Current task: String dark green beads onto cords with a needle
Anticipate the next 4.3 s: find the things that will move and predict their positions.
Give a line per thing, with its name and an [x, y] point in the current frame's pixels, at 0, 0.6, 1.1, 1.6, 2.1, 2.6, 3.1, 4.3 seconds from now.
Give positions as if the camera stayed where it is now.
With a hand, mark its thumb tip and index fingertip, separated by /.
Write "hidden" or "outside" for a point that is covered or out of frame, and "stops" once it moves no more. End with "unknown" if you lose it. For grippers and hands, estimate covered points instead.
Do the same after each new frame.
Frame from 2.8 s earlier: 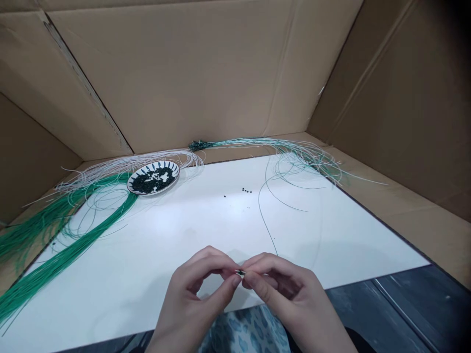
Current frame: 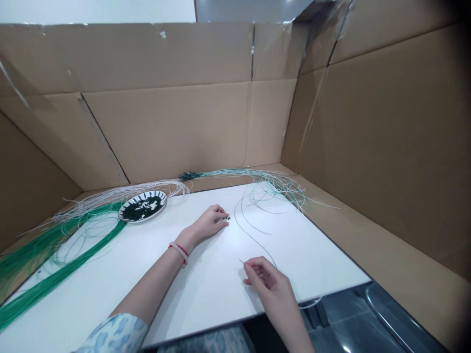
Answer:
thin metal needle: [243, 262] [243, 263] [218, 271] [191, 274] [183, 271] [175, 275] [171, 282] [173, 282]
pale green cord with dark beads: [266, 251] [262, 250] [247, 254] [230, 253] [227, 251] [209, 246] [202, 251] [201, 251]
left hand: [228, 222]/[230, 218] [229, 219]/[230, 214] [164, 275]/[177, 278] [161, 272]/[171, 272] [158, 267]/[164, 264] [166, 272]/[167, 265] [167, 280]/[169, 272] [168, 285]/[177, 277]
right hand: [243, 263]/[244, 272] [244, 263]/[245, 272] [219, 272]/[223, 280] [189, 274]/[194, 285] [185, 269]/[186, 279] [173, 276]/[177, 285] [172, 287]/[178, 296] [173, 284]/[181, 296]

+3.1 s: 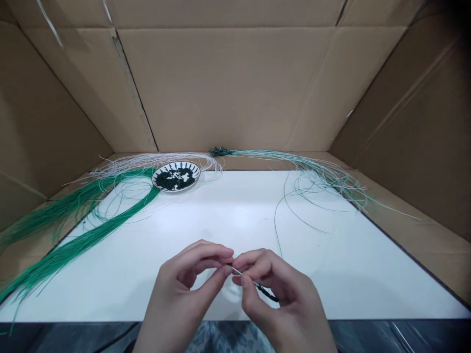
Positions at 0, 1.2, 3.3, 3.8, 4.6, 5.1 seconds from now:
thin metal needle: [238, 272] [240, 272] hidden hidden [238, 224] [232, 233]
pale green cord with dark beads: [279, 243] [277, 243] hidden hidden [281, 222] [284, 238]
dark green bead: [231, 267] hidden [239, 256] hidden hidden hidden
left hand: [229, 266]/[234, 259] [230, 272]/[245, 267] [241, 252]/[234, 243] unknown

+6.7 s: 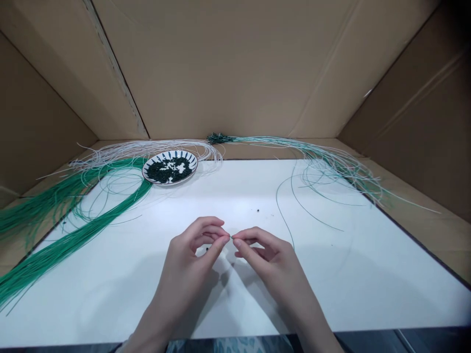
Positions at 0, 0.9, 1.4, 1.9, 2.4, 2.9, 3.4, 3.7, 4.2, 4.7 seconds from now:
thin metal needle: [232, 237] [249, 261] [254, 262] [249, 264] [249, 265] [252, 268] [246, 283] [243, 287] [248, 296] [254, 306]
pale green cord with dark beads: [288, 228] [293, 229] [295, 228] [290, 230] [290, 233] [289, 233] [288, 243] [288, 244] [298, 247] [309, 251]
dark green bead: hidden hidden hidden hidden hidden [245, 265] [238, 275] [236, 280] [237, 278] [245, 295]
left hand: [227, 235]/[225, 228] [232, 258]/[247, 253] [248, 255]/[234, 238] [246, 259]/[235, 247] [250, 262]/[233, 250] [245, 254]/[227, 231] [237, 267]/[225, 233] [236, 271]/[222, 237] [238, 270]/[222, 242] [245, 292]/[228, 257]
right hand: [234, 239]/[231, 245] [252, 258]/[256, 273] [261, 262]/[263, 280] [258, 265]/[253, 281] [254, 265]/[255, 283] [253, 266]/[258, 283] [247, 286]/[259, 306] [243, 289]/[255, 309] unknown

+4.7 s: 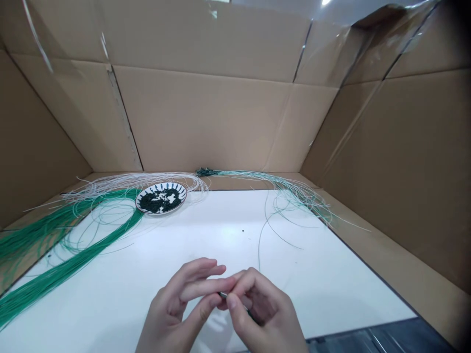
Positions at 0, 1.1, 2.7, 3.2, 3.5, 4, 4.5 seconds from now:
thin metal needle: [225, 296] [226, 288] hidden hidden hidden [227, 278] [224, 295]
pale green cord with dark beads: [259, 255] [256, 252] hidden [297, 265] [296, 267] [276, 262] [261, 259]
dark green bead: hidden hidden [192, 275] [192, 275] [192, 275] [203, 282] [220, 294]
left hand: [220, 289]/[210, 269] [224, 281]/[215, 264] [237, 296]/[242, 293] [245, 228]/[243, 225] [191, 262]/[195, 266] [192, 272]/[199, 280] [218, 288]/[227, 297]
right hand: [216, 302]/[235, 309] [226, 281]/[235, 300] unknown

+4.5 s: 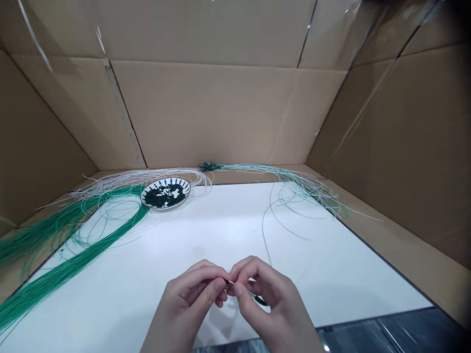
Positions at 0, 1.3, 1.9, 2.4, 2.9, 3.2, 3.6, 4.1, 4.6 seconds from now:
thin metal needle: [231, 283] [240, 289] [237, 290] [234, 290] [228, 284] [228, 298] stops
pale green cord with dark beads: [267, 248] [272, 248] [273, 250] [268, 251] [264, 253] [266, 258] stops
dark green bead: [227, 282] [236, 288] [235, 289] [234, 290] hidden hidden hidden hidden hidden
left hand: [225, 277]/[234, 285] [239, 285]/[242, 292] [237, 290]/[243, 295] [234, 286]/[235, 300] [225, 283]/[228, 293] [221, 291]/[223, 281] [224, 292]/[224, 297] [223, 294]/[227, 300] [225, 290]/[226, 304]
right hand: [231, 286]/[240, 296] [234, 285]/[248, 301] [240, 288]/[245, 302] [237, 288]/[240, 305] [229, 289]/[230, 292] [223, 304]/[236, 317] [221, 306]/[233, 319] [223, 304]/[234, 318] [221, 305]/[231, 313]

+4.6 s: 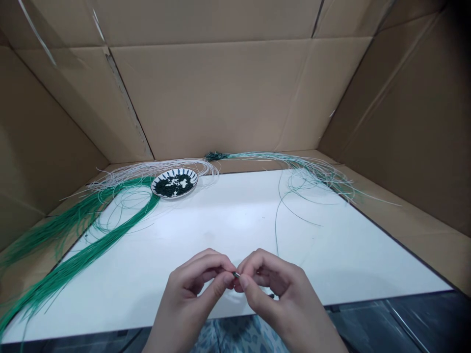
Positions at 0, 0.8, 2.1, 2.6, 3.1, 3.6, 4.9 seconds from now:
thin metal needle: [238, 275] [233, 275] [243, 254] [239, 260] [242, 259] [243, 259] [244, 272]
pale green cord with dark beads: [276, 239] [272, 239] [289, 240] [291, 244] [295, 243] [297, 244] [293, 244]
left hand: [235, 269]/[237, 281] [233, 269]/[233, 279] [209, 251]/[216, 252] [214, 248]/[222, 253] [213, 256]/[214, 248] [214, 251]/[220, 252] [238, 269]/[243, 277]
right hand: [233, 281]/[242, 288] [230, 273]/[234, 285] [245, 257]/[241, 260] [241, 258]/[238, 268] [245, 259]/[242, 268] [246, 258]/[243, 268] [249, 273]/[250, 284]

